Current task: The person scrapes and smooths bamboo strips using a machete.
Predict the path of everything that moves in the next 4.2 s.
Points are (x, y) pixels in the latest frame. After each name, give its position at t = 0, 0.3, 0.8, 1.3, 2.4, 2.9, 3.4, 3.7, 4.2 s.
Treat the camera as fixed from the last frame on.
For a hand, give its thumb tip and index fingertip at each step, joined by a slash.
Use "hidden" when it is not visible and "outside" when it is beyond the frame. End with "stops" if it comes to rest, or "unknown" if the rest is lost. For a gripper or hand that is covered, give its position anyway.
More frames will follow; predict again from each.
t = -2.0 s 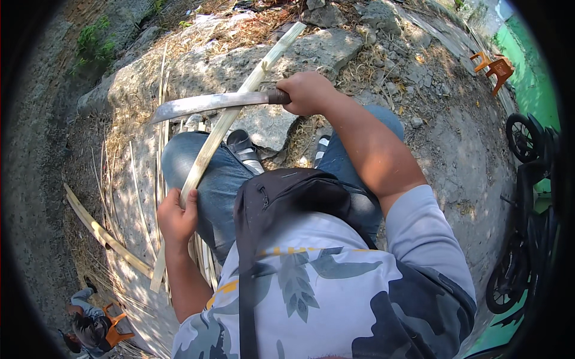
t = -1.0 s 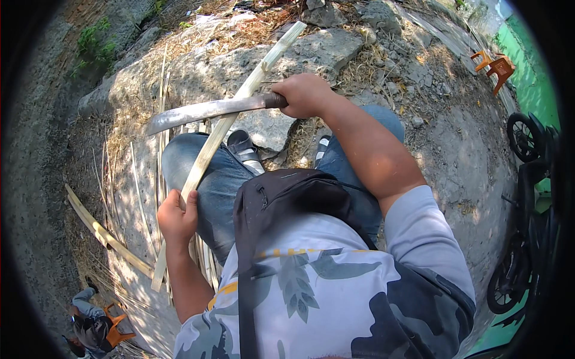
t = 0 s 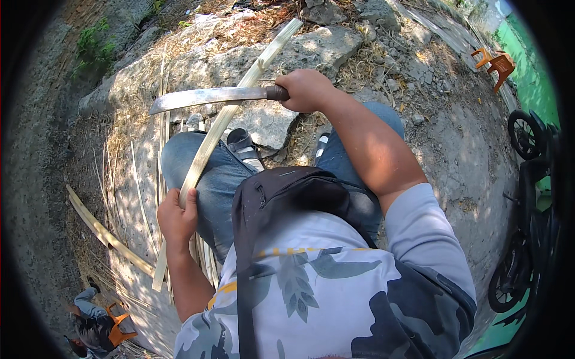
machete with dark handle: (218, 94) (218, 94) (219, 94) (218, 95) (229, 53) (220, 67) (215, 110) (234, 60) (228, 50)
right hand: (285, 102)/(285, 93) (285, 103)/(283, 94) (283, 105)/(283, 95) (284, 106)/(283, 96) (289, 82)/(290, 76) (286, 94)/(287, 86) (286, 100)/(281, 93) (291, 88)/(291, 79) (291, 85)/(289, 77)

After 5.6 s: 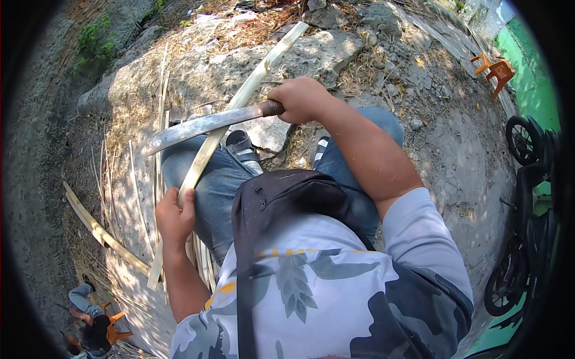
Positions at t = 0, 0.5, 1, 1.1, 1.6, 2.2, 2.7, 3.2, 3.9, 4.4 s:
machete with dark handle: (212, 122) (236, 72) (212, 115) (213, 116) (212, 116) (213, 115) (214, 115) (213, 116) (213, 112) (210, 129)
right hand: (285, 114)/(280, 107) (296, 95)/(297, 87) (284, 113)/(280, 106) (284, 113)/(280, 106) (283, 114)/(281, 106) (284, 115)/(278, 109) (282, 119)/(278, 111) (281, 119)/(277, 112) (283, 105)/(281, 98) (281, 114)/(276, 107)

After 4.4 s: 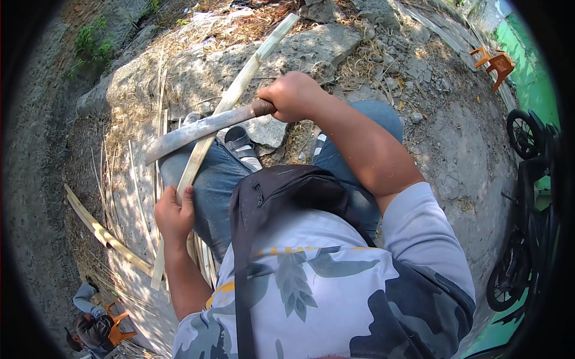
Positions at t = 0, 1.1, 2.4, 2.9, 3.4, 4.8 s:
machete with dark handle: (208, 126) (227, 73) (220, 90) stops
right hand: (278, 109)/(273, 101) (292, 92)/(290, 85) (286, 102)/(285, 95) (281, 103)/(279, 96) stops

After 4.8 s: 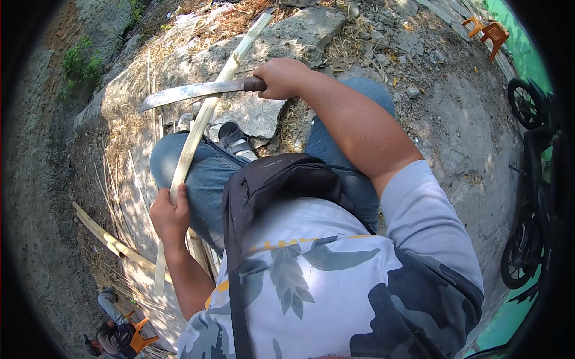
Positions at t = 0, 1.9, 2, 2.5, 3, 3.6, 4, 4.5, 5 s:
machete with dark handle: (200, 89) (195, 84) (196, 78) (196, 101) (197, 90) stops
right hand: (265, 96)/(264, 86) (268, 86)/(262, 79) (269, 84)/(262, 77) (265, 89)/(260, 84) (265, 87)/(259, 77) (262, 89)/(259, 80) (260, 90)/(259, 81) (259, 93)/(260, 83) (256, 94)/(259, 84)

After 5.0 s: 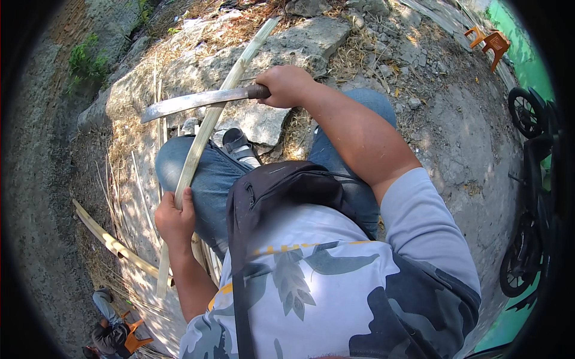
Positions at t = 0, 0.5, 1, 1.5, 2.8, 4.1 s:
machete with dark handle: (204, 98) (209, 106) (186, 105) (172, 83) (219, 19) (213, 28)
long pale bamboo strip: (199, 143) (198, 158) (207, 132) (213, 131) (234, 109) (230, 116)
left hand: (187, 188)/(179, 203) (187, 189)/(176, 198) (194, 189)/(188, 197) (203, 179)/(196, 181) (108, 352)/outside (121, 346)/(188, 333)
right hand: (262, 102)/(266, 92) (268, 106)/(269, 97) (251, 116)/(250, 101) (240, 114)/(243, 100) (246, 88)/(247, 84) (242, 90)/(243, 86)

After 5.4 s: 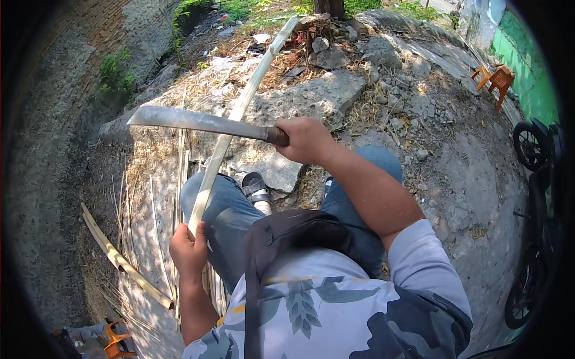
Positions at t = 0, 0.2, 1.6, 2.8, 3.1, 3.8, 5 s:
machete with dark handle: (208, 123) (220, 175) (221, 183) (220, 180) (283, 63) (239, 106) (219, 172)
long pale bamboo strip: (220, 150) (233, 153) (237, 149) (234, 152) (237, 150) (239, 149) (231, 148)
left hand: (203, 223)/(194, 236) (210, 217)/(199, 231) (207, 217)/(199, 227) (205, 212)/(199, 227) (205, 213)/(200, 226) (205, 213)/(200, 224) (194, 210)/(199, 222)
right hand: (275, 145)/(279, 135) (280, 159)/(277, 152) (282, 160)/(279, 155) (282, 163)/(280, 157) (305, 112)/(314, 109) (297, 129)/(299, 123) (282, 162)/(280, 155)

